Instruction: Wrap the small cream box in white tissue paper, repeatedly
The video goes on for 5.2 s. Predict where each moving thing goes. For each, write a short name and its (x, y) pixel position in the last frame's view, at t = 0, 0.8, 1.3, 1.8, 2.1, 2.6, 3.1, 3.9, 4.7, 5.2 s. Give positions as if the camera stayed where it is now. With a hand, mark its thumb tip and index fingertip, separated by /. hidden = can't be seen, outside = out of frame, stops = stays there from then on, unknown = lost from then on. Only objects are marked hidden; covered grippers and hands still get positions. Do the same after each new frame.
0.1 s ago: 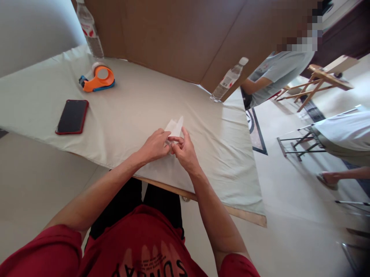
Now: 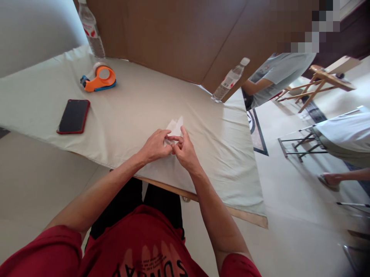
small cream box: hidden (169, 146) hidden hidden hidden hidden (171, 149) (174, 146) stops
white tissue paper: (175, 132) (171, 132) (173, 130) (172, 132) (170, 130) (170, 138) (170, 147) (174, 141) stops
left hand: (169, 145)/(171, 134) (164, 142)/(168, 140) (175, 142)/(169, 143) (170, 144)/(173, 141) (171, 145)/(175, 143) (170, 143)/(165, 129) (164, 151)/(169, 140) (171, 141)/(166, 133) (169, 150)/(174, 143) (170, 154)/(176, 147)
right hand: (170, 144)/(179, 124) (174, 150)/(180, 132) (173, 148)/(180, 128) (176, 133)/(181, 129) (170, 130)/(174, 131) (172, 139)/(172, 139) (169, 155)/(170, 144) (177, 137)/(178, 144) (168, 152)/(172, 138) (175, 145)/(178, 130)

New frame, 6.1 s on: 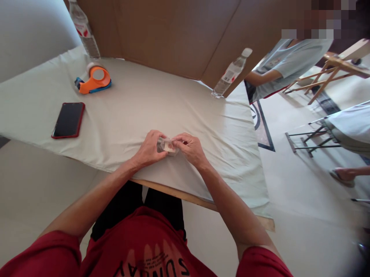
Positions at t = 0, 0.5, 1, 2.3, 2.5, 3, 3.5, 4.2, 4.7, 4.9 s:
small cream box: (171, 148) (168, 143) (167, 139) (166, 137) (166, 137) (166, 137) (164, 133) stops
white tissue paper: (170, 146) (168, 142) (167, 139) (166, 137) (166, 137) (166, 137) (163, 133) stops
left hand: (164, 151)/(168, 137) (167, 138)/(166, 138) (167, 137)/(164, 124) (161, 137)/(159, 126) (164, 147)/(162, 127) (160, 138)/(157, 119) (161, 134)/(162, 127) (161, 135)/(163, 126) (164, 135)/(163, 126) (165, 135)/(163, 126)
right hand: (174, 141)/(170, 143) (168, 141)/(168, 134) (171, 131)/(171, 129) (171, 146)/(176, 125) (166, 149)/(170, 125) (166, 145)/(172, 122) (172, 131)/(169, 131) (170, 124)/(170, 128) stops

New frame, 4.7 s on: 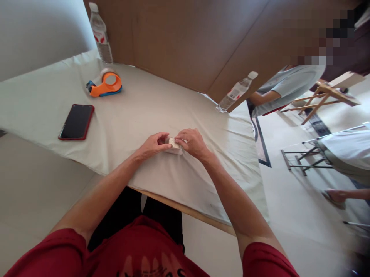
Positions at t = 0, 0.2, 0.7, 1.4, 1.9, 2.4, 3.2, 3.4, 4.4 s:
small cream box: (175, 146) (173, 145) (174, 154) (175, 154) (175, 154) (175, 154) (175, 154) (175, 154) (210, 153)
left hand: (170, 145)/(169, 135) (170, 145)/(169, 136) (172, 148)/(170, 130) (169, 147)/(174, 135) (170, 143)/(165, 138) (157, 133)/(155, 134) (154, 135)/(155, 128) (154, 136)/(156, 130) (158, 150)/(163, 144)
right hand: (175, 140)/(174, 141) (176, 137)/(174, 141) (184, 124)/(185, 130) (182, 129)/(185, 131) (186, 135)/(184, 140) (190, 135)/(190, 139) (186, 139)/(185, 133) (181, 148)/(179, 146) (202, 156)/(208, 149)

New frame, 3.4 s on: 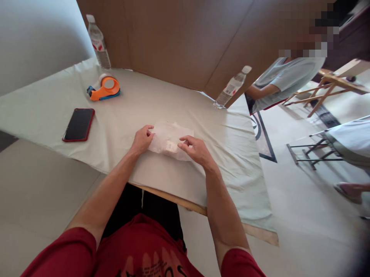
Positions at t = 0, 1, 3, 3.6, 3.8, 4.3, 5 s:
small cream box: (171, 147) (207, 147) (208, 153) stops
white tissue paper: (171, 140) (171, 147) (167, 147) (169, 148) (168, 148) (160, 143) (162, 143)
left hand: (153, 134)/(154, 129) (157, 148)/(162, 142) (142, 123)/(145, 118) (152, 137)/(150, 142) (150, 138)/(149, 142) (139, 137)/(140, 140) (154, 151)/(157, 142)
right hand: (178, 144)/(177, 142) (201, 151)/(206, 145) (207, 145)/(202, 137) (186, 152)/(185, 147) (187, 151)/(186, 144) (181, 147)/(182, 137) (172, 145)/(169, 142)

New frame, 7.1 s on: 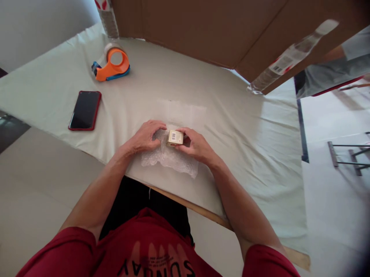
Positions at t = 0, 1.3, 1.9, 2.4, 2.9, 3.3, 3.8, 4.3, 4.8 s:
small cream box: (176, 138) (175, 139) (180, 139) (177, 138) (178, 139) (177, 139) (173, 139) (167, 137) (165, 139)
white tissue paper: (174, 142) (172, 149) (182, 141) (177, 139) (178, 138) (176, 137) (173, 135) (166, 134) (163, 133)
left hand: (155, 141)/(168, 131) (163, 156)/(166, 155) (173, 136)/(171, 137) (174, 135)/(169, 136) (172, 135)/(170, 136) (172, 135)/(171, 135) (173, 135)/(170, 137) (162, 133)/(160, 131) (152, 134)/(145, 131)
right hand: (175, 146)/(173, 132) (177, 147)/(175, 135) (198, 142)/(180, 128) (184, 139)/(187, 140) (183, 137)/(188, 138) (183, 136)/(181, 131) (173, 140)/(172, 138) (175, 140)/(170, 138) (181, 141)/(166, 137)

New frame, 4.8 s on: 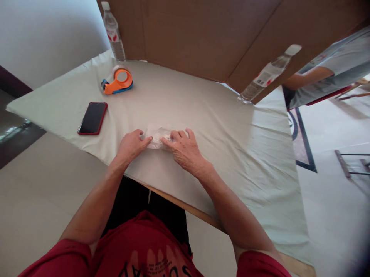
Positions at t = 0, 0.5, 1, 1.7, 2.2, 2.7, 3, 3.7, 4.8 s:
small cream box: (161, 142) (164, 141) hidden hidden (174, 142) (177, 144) (177, 145) hidden hidden
white tissue paper: (160, 138) (167, 132) (174, 127) (180, 130) (181, 135) (181, 135) (180, 134) (176, 130) (174, 130)
left hand: (151, 138)/(144, 135) (156, 137)/(156, 138) (162, 135)/(163, 134) (167, 140)/(168, 145) (169, 141)/(173, 140) (170, 143)/(174, 135) (171, 142)/(172, 144) (171, 145)/(174, 132) (169, 143)/(174, 141)
right hand: (176, 144)/(163, 140) (174, 143)/(165, 142) (169, 142)/(163, 135) (177, 144)/(173, 137) (187, 145)/(197, 135) (185, 142)/(193, 130) (182, 140)/(190, 126) (173, 148)/(178, 129) (183, 135)/(185, 133)

